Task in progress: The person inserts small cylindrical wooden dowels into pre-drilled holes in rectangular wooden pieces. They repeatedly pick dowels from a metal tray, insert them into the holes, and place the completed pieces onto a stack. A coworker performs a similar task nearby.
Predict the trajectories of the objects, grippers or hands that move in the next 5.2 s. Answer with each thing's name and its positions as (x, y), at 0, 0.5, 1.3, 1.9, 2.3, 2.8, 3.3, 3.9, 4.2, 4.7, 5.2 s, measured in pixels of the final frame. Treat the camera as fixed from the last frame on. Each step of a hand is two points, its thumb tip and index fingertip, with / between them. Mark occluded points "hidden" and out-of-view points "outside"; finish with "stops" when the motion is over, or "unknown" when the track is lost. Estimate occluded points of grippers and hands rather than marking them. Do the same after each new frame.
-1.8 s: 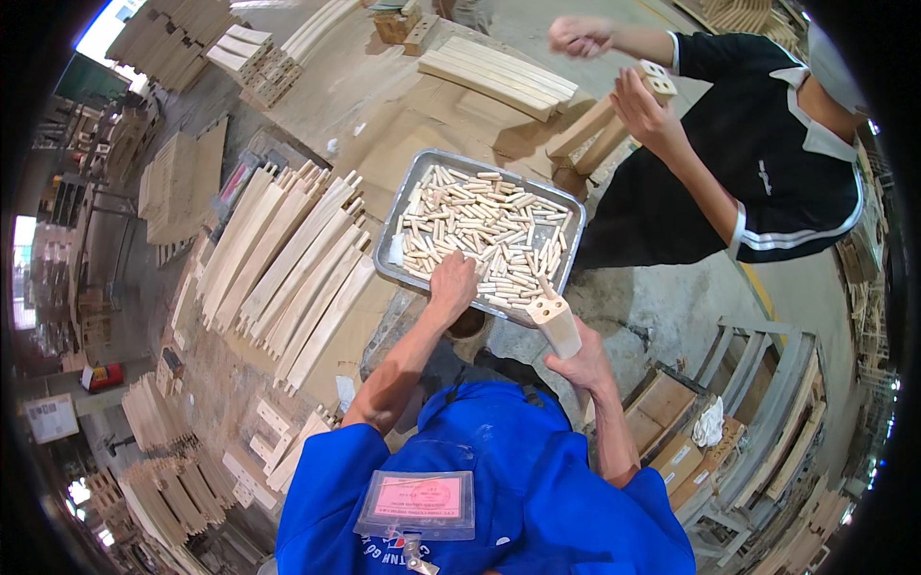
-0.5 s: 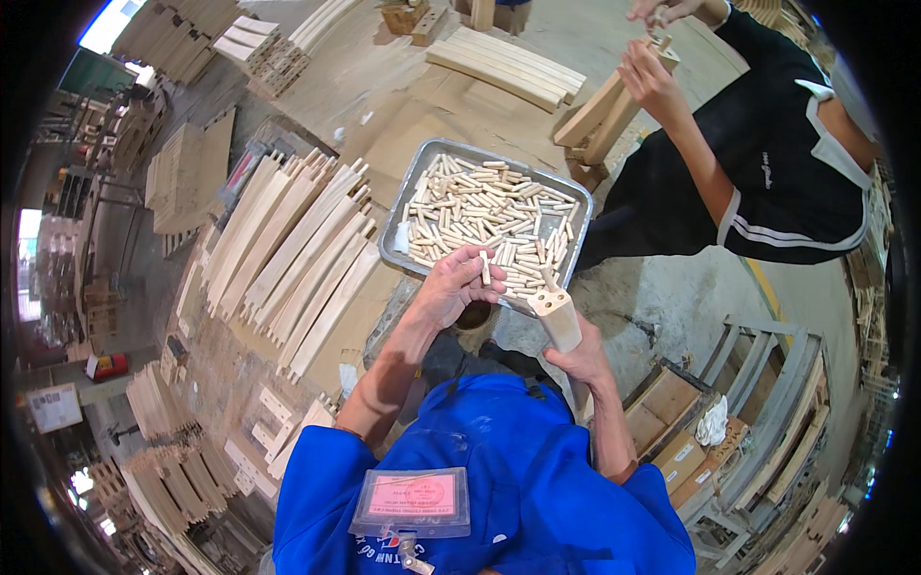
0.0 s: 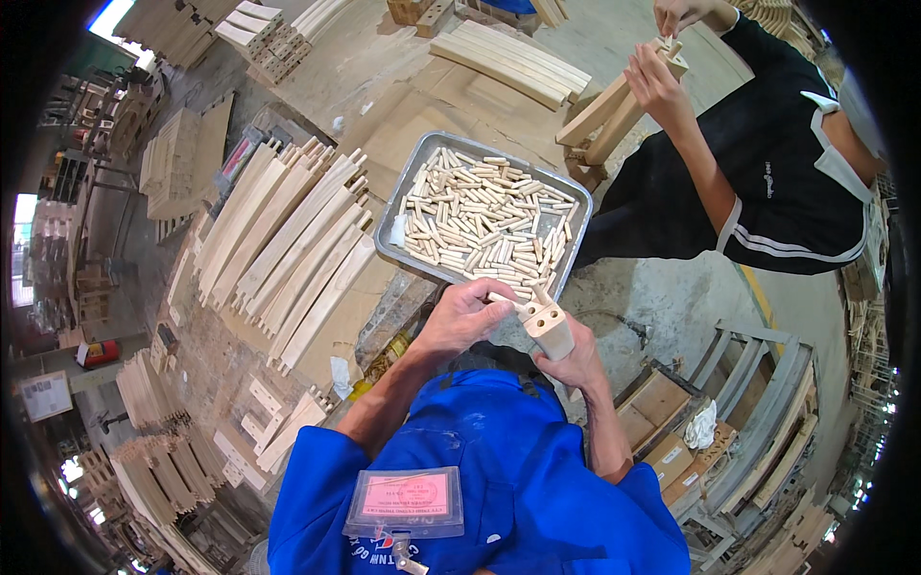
pair of curved wooden rails: (550, 331) (525, 334) (554, 324) (525, 330) (519, 332) (548, 315) (543, 313) (528, 325) (424, 283) (292, 385) (319, 339)
small wooden dowel: hidden hidden (501, 245) (505, 301) (500, 304) hidden hidden hidden hidden hidden hidden
small wooden dowel: hidden hidden hidden hidden hidden hidden (509, 299) (474, 304) (332, 285) hidden hidden
left hand: (508, 305)/(514, 302) (503, 312)/(504, 307) (497, 243)/(499, 244) (504, 303)/(503, 300) (501, 309)/(502, 305) (488, 240)/(484, 236) (508, 306)/(508, 300) (477, 314)/(486, 303) (320, 289)/(319, 276) (277, 403)/(263, 389) (367, 323)/(324, 304)
right hand: (539, 356)/(541, 305) (527, 359)/(533, 307) (542, 346)/(552, 299) (526, 351)/(540, 300) (526, 361)/(534, 310) (542, 340)/(553, 295) (539, 334)/(558, 283) (531, 341)/(543, 288) (429, 316)/(430, 234) (298, 300)/(287, 306) (376, 283)/(345, 304)

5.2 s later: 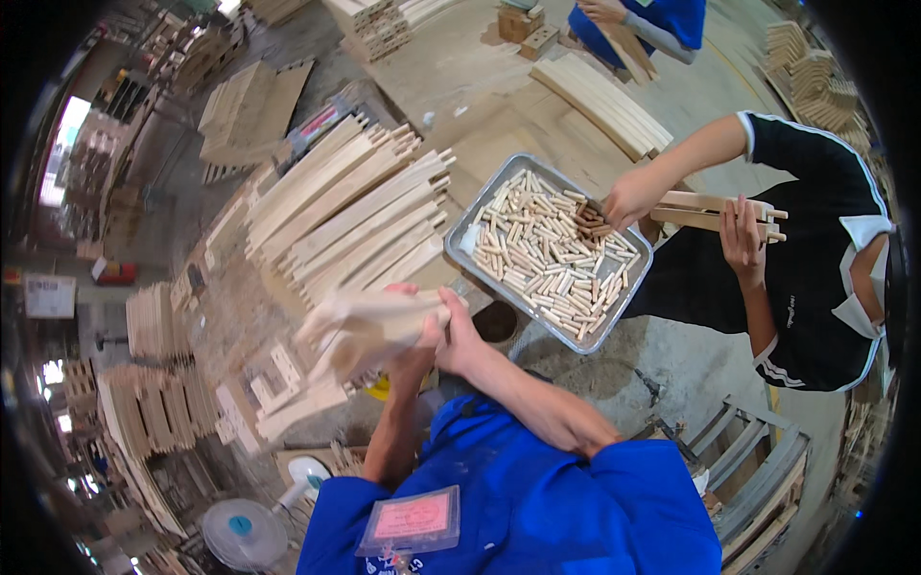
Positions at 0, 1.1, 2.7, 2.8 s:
pair of curved wooden rails: (371, 328) (359, 244) hidden hidden
left hand: (431, 324)/(391, 295) (368, 275)/(346, 239) (432, 386)/(419, 377) (438, 385)/(428, 374)
right hand: (438, 287)/(400, 300) (494, 291)/(494, 285) (549, 499)/(560, 499) (546, 513)/(557, 513)

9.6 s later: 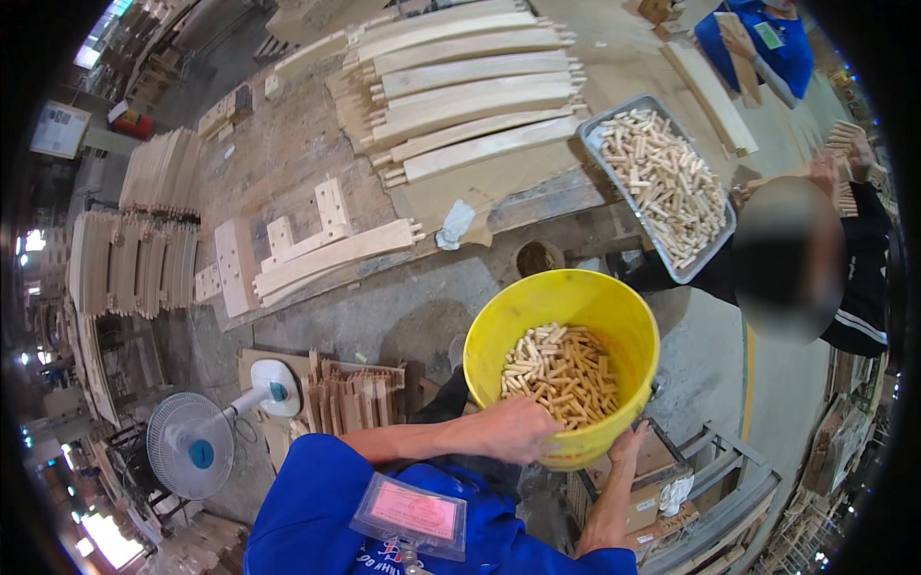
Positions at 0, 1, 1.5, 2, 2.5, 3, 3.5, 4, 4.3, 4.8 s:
pair of curved wooden rails: hidden hidden hidden hidden hidden (651, 86) (669, 48) (789, 274) (718, 278) (695, 287)
yellow bucket of dowels: (561, 368) (409, 287) stops
metal tray of dowels: (659, 184) (659, 184) (659, 184) (655, 182) (639, 180) stops
small wooden dowel: hidden hidden hidden hidden hidden (546, 192) (550, 245) (608, 242) (646, 240) (717, 238)
left hand: (548, 442)/(546, 432) (452, 308)/(452, 308) (563, 251)/(557, 244) (617, 104)/(614, 99) (636, 98)/(639, 101) (545, 194)/(543, 191) (550, 249)/(546, 241) (617, 196)/(612, 184) (626, 172)/(624, 169) (718, 236)/(716, 237)
right hand: (639, 413)/(611, 408) (556, 441)/(552, 442) (616, 351)/(615, 352) (703, 226)/(707, 222) (686, 133)/(697, 127) (659, 118)/(671, 105) (683, 83)/(691, 72) (754, 286)/(760, 255) (693, 289)/(703, 266) (678, 313)/(693, 264)

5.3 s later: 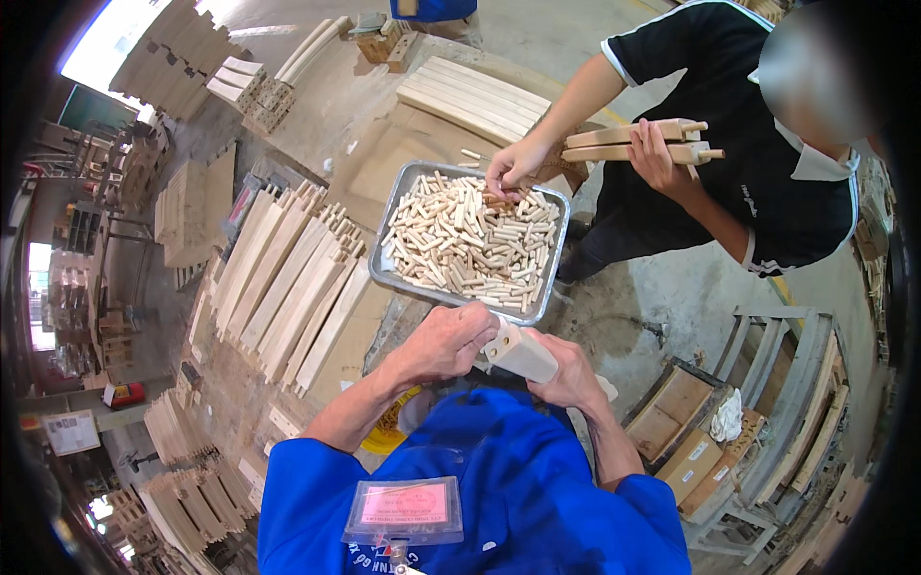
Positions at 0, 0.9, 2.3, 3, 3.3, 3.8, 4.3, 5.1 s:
pair of curved wooden rails: (524, 354) (532, 324) (542, 321) (541, 319) (533, 320) (529, 328) (519, 336) (524, 327)
small wooden dowel: hidden hidden hidden hidden (467, 283) (485, 314) (471, 318) hidden
left hand: (494, 335)/(498, 322) (451, 278)/(458, 269) (454, 265)/(457, 257) (459, 246)/(455, 240) (459, 279)/(461, 277) (480, 319)/(480, 310) (466, 329)/(465, 316) (452, 251)/(453, 242)
right hand: (534, 378)/(524, 329) (527, 356)/(531, 310) (535, 348)/(544, 307) (536, 351)/(544, 310) (526, 350)/(538, 307) (523, 348)/(529, 300) (521, 357)/(519, 311) (524, 349)/(530, 303)

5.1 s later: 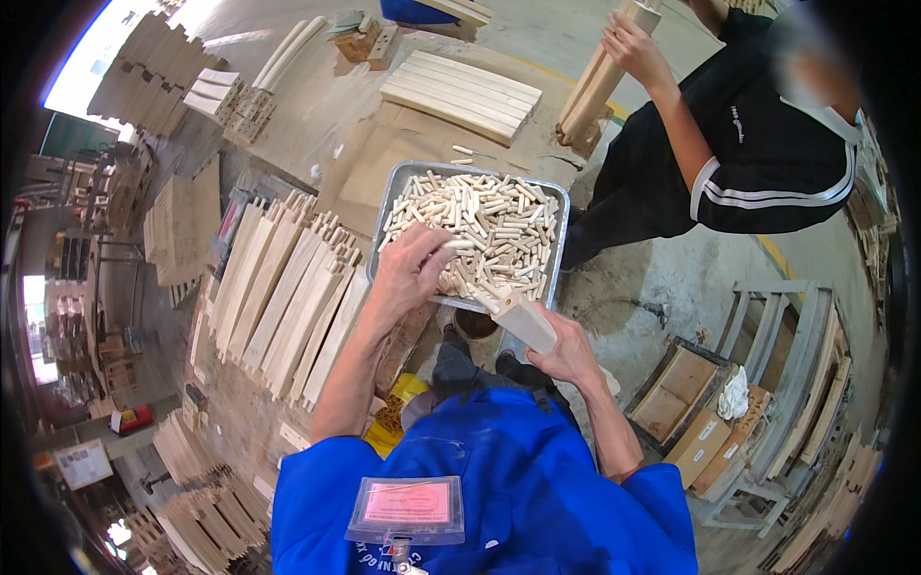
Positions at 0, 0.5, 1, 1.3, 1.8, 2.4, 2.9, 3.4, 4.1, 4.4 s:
pair of curved wooden rails: (530, 326) (523, 341) (508, 347) (487, 227) (304, 429) (440, 371) (589, 358) (589, 357) (556, 334) (537, 331)
small wooden dowel: (458, 244) (473, 339) (440, 335) hidden hidden hidden hidden hidden hidden hidden
small wooden dowel: hidden hidden hidden hidden hidden hidden hidden (467, 340) (487, 277) (485, 320)
left hand: (452, 257)/(452, 247) (465, 337)/(462, 329) (438, 335)/(439, 326) (298, 287)/(297, 272) (330, 392)/(286, 370) (445, 341)/(435, 318) (434, 287)/(438, 277) (467, 344)/(465, 333) (479, 279)/(482, 266) (475, 314)/(477, 309)
right hand: (531, 349)/(533, 302) (527, 358)/(519, 314) (507, 362)/(494, 314) (441, 319)/(437, 248) (381, 368)/(351, 393) (414, 403)/(429, 308) (543, 380)/(565, 344) (568, 386)/(578, 329) (545, 361)/(547, 329) (531, 359)/(528, 326)

